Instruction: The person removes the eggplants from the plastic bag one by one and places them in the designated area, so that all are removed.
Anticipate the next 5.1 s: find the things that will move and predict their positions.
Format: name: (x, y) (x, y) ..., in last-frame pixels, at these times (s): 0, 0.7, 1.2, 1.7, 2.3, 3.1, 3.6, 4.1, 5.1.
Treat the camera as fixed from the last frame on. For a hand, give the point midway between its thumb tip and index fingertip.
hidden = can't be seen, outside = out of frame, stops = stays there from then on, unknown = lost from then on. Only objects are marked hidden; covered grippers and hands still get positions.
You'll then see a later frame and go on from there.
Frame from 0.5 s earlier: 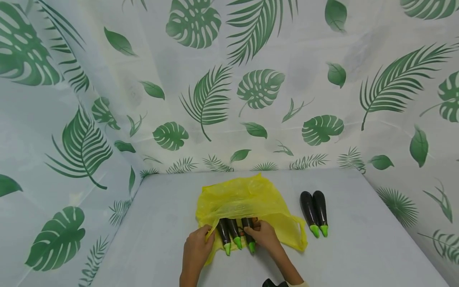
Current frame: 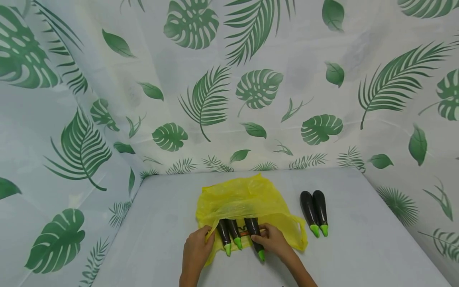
dark purple eggplant with green stem: (255, 234) (257, 239) (254, 243) (257, 233) (278, 211) (318, 201) (328, 205) (338, 206) (333, 210)
right hand: (262, 231) (267, 241) (264, 247) (268, 237) (287, 215) (327, 206) (338, 209) (348, 211) (343, 214)

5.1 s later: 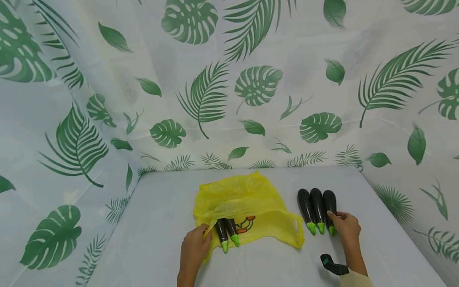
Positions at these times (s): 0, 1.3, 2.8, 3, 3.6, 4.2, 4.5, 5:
right hand: (340, 212) (339, 214) (346, 212) (349, 211) (321, 198) (280, 221) (264, 233) (251, 229)

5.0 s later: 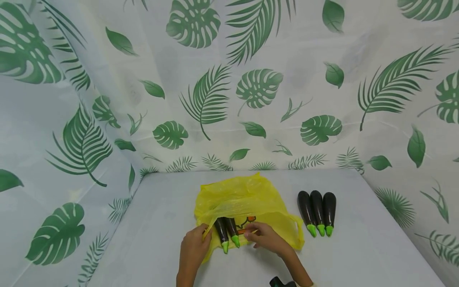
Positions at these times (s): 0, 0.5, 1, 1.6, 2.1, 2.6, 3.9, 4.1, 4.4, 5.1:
dark purple eggplant with green stem: (232, 228) (232, 228) (232, 227) (230, 227) (230, 228) (232, 228) (243, 233) (240, 235) (240, 241) (248, 231)
right hand: (252, 230) (245, 226) (241, 226) (238, 226) (237, 225) (240, 224) (253, 233) (252, 238) (253, 244) (261, 235)

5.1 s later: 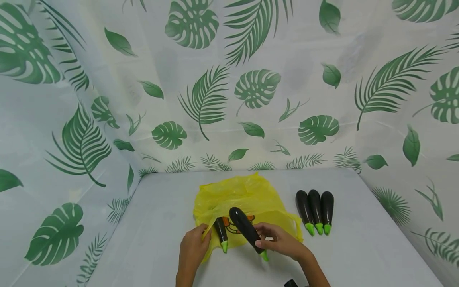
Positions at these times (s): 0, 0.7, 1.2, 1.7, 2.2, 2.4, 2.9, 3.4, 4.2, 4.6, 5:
dark purple eggplant with green stem: (247, 230) (276, 201) (304, 194) (327, 197) (341, 204) (342, 208) (341, 213) stops
right hand: (260, 234) (286, 208) (311, 202) (334, 203) (351, 211) (353, 214) (351, 218) (349, 220) (349, 217) stops

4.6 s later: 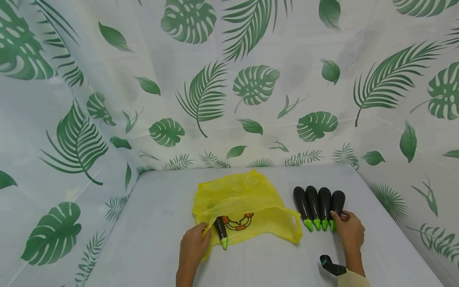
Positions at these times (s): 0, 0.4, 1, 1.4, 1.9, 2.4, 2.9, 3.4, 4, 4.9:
right hand: (346, 212) (347, 212) (350, 207) (328, 195) (285, 203) (254, 226) (242, 232) (236, 228) (230, 231) (226, 230)

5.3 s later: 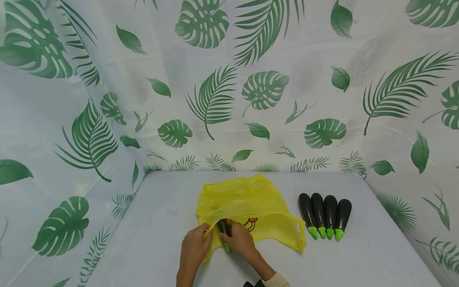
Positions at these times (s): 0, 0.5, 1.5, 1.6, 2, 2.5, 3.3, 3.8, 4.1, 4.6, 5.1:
dark purple eggplant with green stem: (225, 230) (228, 233) (236, 235) (239, 237) (243, 241) (251, 232) (295, 201) (334, 202) (354, 210) (359, 215) (357, 218)
right hand: (231, 231) (235, 233) (250, 241) (252, 242) (257, 247) (265, 238) (306, 210) (342, 210) (360, 217) (367, 224) (365, 227)

